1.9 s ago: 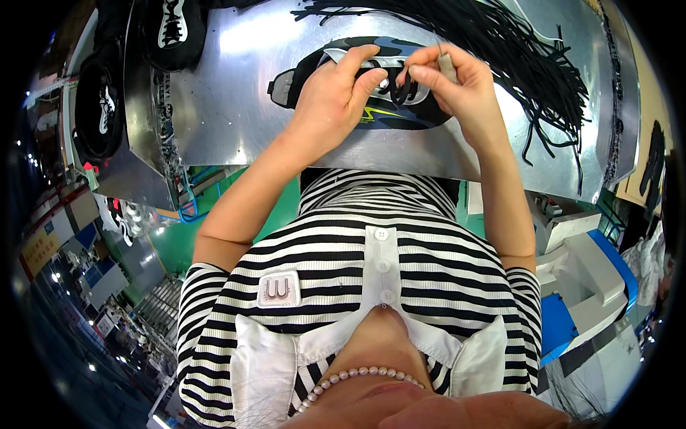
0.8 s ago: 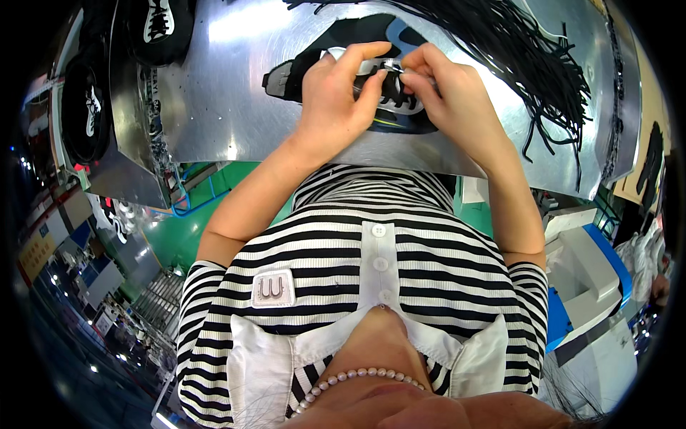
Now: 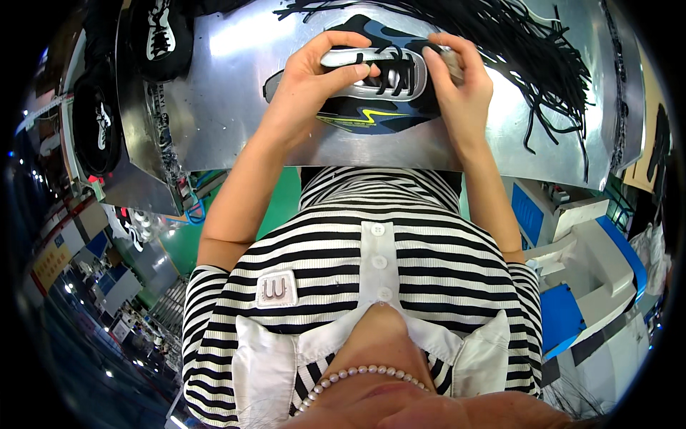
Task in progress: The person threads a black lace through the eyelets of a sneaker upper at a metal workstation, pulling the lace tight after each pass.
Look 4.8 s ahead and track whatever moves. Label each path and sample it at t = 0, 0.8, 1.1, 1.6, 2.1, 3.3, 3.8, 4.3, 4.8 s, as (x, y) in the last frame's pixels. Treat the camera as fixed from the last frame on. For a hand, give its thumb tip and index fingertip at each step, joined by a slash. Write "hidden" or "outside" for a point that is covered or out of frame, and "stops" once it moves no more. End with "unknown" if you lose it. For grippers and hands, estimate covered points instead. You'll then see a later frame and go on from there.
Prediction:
black and blue sneaker upper: (367, 77) (381, 77) (387, 59) (363, 73) (353, 79) (372, 91) (368, 83) (368, 81) (377, 80)
lacing hook tool: (452, 64) (409, 124) (396, 127) (413, 104) (414, 79) (445, 67) (419, 97) (411, 93) (435, 101)
black shoelace: (392, 73) (400, 75) (401, 55) (392, 68) (372, 64) (401, 91) (384, 74) (383, 71) (391, 78)
left hand: (366, 70)/(368, 45) (366, 42)/(381, 39) (370, 24)/(382, 22) (355, 100)/(354, 79) (374, 90)/(363, 71) (381, 122)/(377, 101) (372, 58)/(367, 55) (375, 64)/(373, 50) (391, 70)/(384, 61)
right hand: (429, 55)/(432, 38) (395, 114)/(393, 105) (382, 122)/(376, 112) (380, 104)/(390, 105) (381, 74)/(389, 68) (423, 59)/(428, 48) (400, 99)/(398, 86) (406, 100)/(404, 87) (424, 102)/(425, 91)

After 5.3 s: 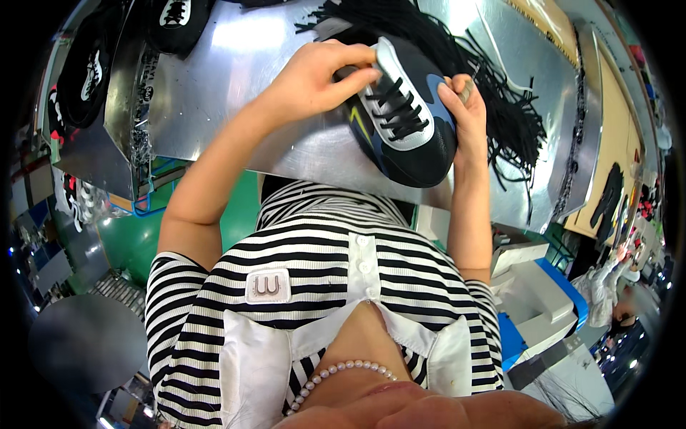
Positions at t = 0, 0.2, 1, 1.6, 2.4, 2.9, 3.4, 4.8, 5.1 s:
black and blue sneaker upper: (397, 109) (407, 100) (196, 66) outside outside stops
black and blue sneaker upper: hidden hidden outside outside outside (251, 72) (306, 115) (344, 97) (344, 99)
lacing hook tool: (467, 91) (467, 90) (461, 94) (547, 106) (497, 117) (419, 139) hidden hidden hidden
black shoelace: (397, 109) (408, 98) (196, 80) outside outside stops
black shoelace: hidden hidden hidden (539, 129) (481, 154) (394, 191) (364, 127) (368, 146) (367, 151)
left hand: (371, 80)/(374, 69) (338, 85)/(329, 56) (184, 82)/(186, 67) (190, 24)/(195, 4) outside (328, 100)/(335, 66) (315, 97)/(303, 101) (362, 103)/(369, 104) (362, 114)/(366, 109)
right hand: (439, 88)/(455, 92) (449, 90)/(451, 97) (437, 80)/(444, 87) (544, 105)/(545, 110) unknown

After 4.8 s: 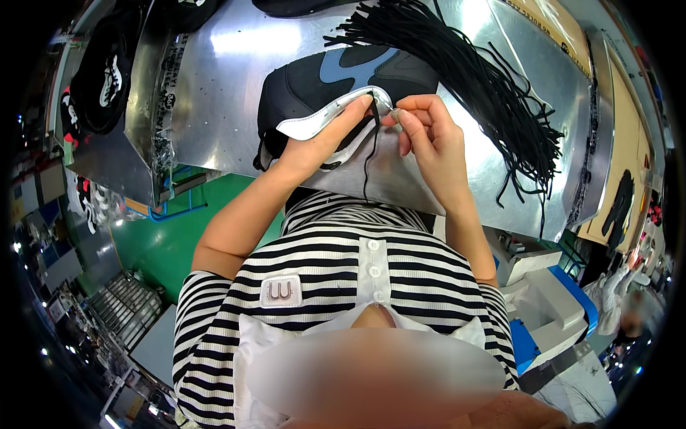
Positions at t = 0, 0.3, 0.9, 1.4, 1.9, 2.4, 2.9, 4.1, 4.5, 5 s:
black and blue sneaker upper: (343, 99) (344, 100) (346, 104) (341, 87) (325, 30) (349, 102) (360, 97) (348, 90) (349, 100) (359, 100)
lacing hook tool: hidden hidden (458, 94) (452, 103) (424, 221) (414, 96) (419, 120) (448, 93) (443, 105) (449, 107)
black shoelace: (373, 145) (373, 150) (368, 148) (389, 139) (407, 117) (385, 133) (385, 130) (391, 144) (384, 176) (384, 155)
left hand: (362, 102)/(370, 103) (363, 113)/(368, 108) (356, 107)/(363, 112) (350, 110)/(347, 95) (318, 32)/(322, 13) (361, 112)/(361, 97) (379, 100)/(367, 95) (359, 130)/(363, 124) (367, 126)/(366, 126) (362, 109)/(361, 103)
right hand: (399, 114)/(398, 110) (400, 116)/(399, 113) (426, 109)/(443, 93) (426, 91)/(430, 89) (411, 223)/(418, 221) (389, 93)/(389, 81) (399, 109)/(406, 105) (426, 98)/(441, 91) (407, 106)/(430, 98) (420, 103)/(437, 102)

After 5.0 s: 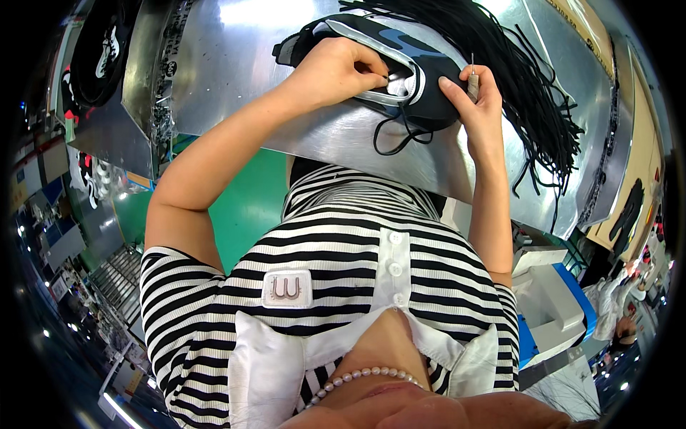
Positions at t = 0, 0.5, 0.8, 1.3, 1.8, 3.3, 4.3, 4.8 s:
black and blue sneaker upper: (375, 69) (400, 58) (398, 63) (389, 60) (376, 69) (378, 75) (377, 64) (372, 60)
lacing hook tool: (473, 85) (501, 91) (483, 84) (463, 72) (430, 73) (432, 41) (439, 54) (433, 55)
black shoelace: (399, 129) (250, 14) (441, 98) (427, 89) (414, 102) (407, 54) (380, 23) outside
left hand: (378, 78)/(378, 72) (179, 19)/(180, 14) (409, 102)/(419, 100) (389, 62)/(381, 50) (404, 63)/(399, 66) (299, 60)/(314, 48) outside outside
right hand: (442, 77)/(460, 78) (476, 78)/(487, 82) (472, 74)/(481, 74) (433, 61)/(433, 56) (404, 72)/(416, 59) (436, 45)/(429, 41) (422, 49)/(424, 40) (409, 55)/(422, 48)

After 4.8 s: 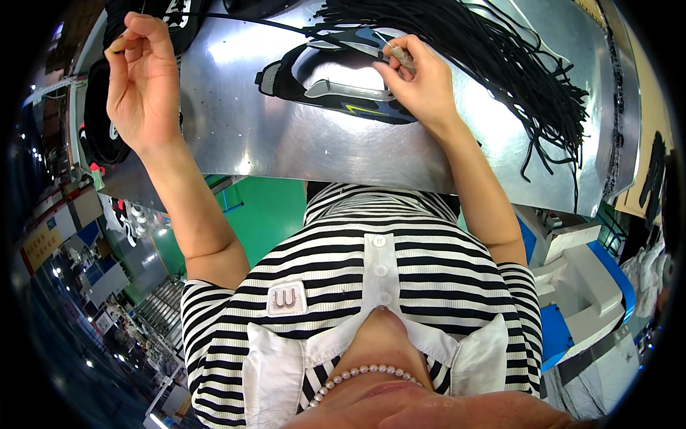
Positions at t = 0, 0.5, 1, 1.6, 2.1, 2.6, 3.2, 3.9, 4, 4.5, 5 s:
black and blue sneaker upper: (343, 77) (346, 85) (354, 77) (361, 79) (366, 83) (367, 78) (370, 77) (374, 101) (378, 105) (368, 102) (367, 101)
lacing hook tool: (401, 56) (405, 60) (413, 34) (400, 97) (399, 97) (410, 109) (408, 101) (421, 88) (500, 39) (411, 72) (421, 106)
black shoelace: (289, 30) (315, 41) (380, 78) (372, 84) (375, 85) (381, 84) (392, 94) (393, 106) (419, 92) (393, 102) (386, 109)
left hand: (107, 59)/(111, 51) (173, 38)/(185, 26) (364, 99)/(362, 90) (368, 102)/(355, 89) (365, 101)/(361, 72) (370, 95)/(364, 78) (381, 115)/(384, 100) (371, 133)/(378, 127) (373, 135)/(377, 127) (377, 98)/(369, 74) (377, 98)/(371, 85)
right hand: (376, 63)/(389, 52) (385, 57)/(388, 58) (409, 37)/(407, 30) (375, 95)/(382, 79) (381, 95)/(377, 81) (395, 107)/(405, 96) (395, 108)/(405, 102) (407, 88)/(401, 71) (441, 53)/(435, 31) (388, 80)/(387, 77) (404, 104)/(409, 97)

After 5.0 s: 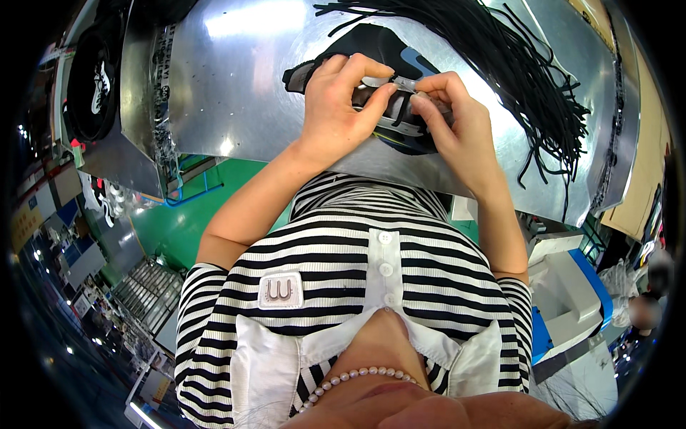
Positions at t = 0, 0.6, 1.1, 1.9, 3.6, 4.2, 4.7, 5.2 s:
black and blue sneaker upper: (375, 90) (397, 88) (398, 89) (403, 65) (380, 70) (380, 71) (383, 68) (392, 72)
lacing hook tool: (433, 103) (447, 96) (456, 91) (424, 141) (480, 92) (449, 98) (435, 115) (433, 116)
black shoelace: (394, 101) (399, 123) (415, 95) (433, 82) (419, 72) (420, 79) (418, 76) (424, 83)
left hand: (386, 89)/(383, 74) (384, 109)/(407, 88) (394, 81)/(396, 54) (409, 76)/(412, 62) (393, 91)/(389, 73) (399, 92)/(390, 74) (400, 91)/(390, 75) (405, 99)/(395, 85)
right hand: (416, 99)/(421, 92) (403, 94)/(414, 70) (445, 87)/(452, 78) (432, 150)/(433, 140) (445, 74)/(447, 70) (427, 95)/(440, 72) (424, 107)/(437, 98) (426, 111)/(440, 104)

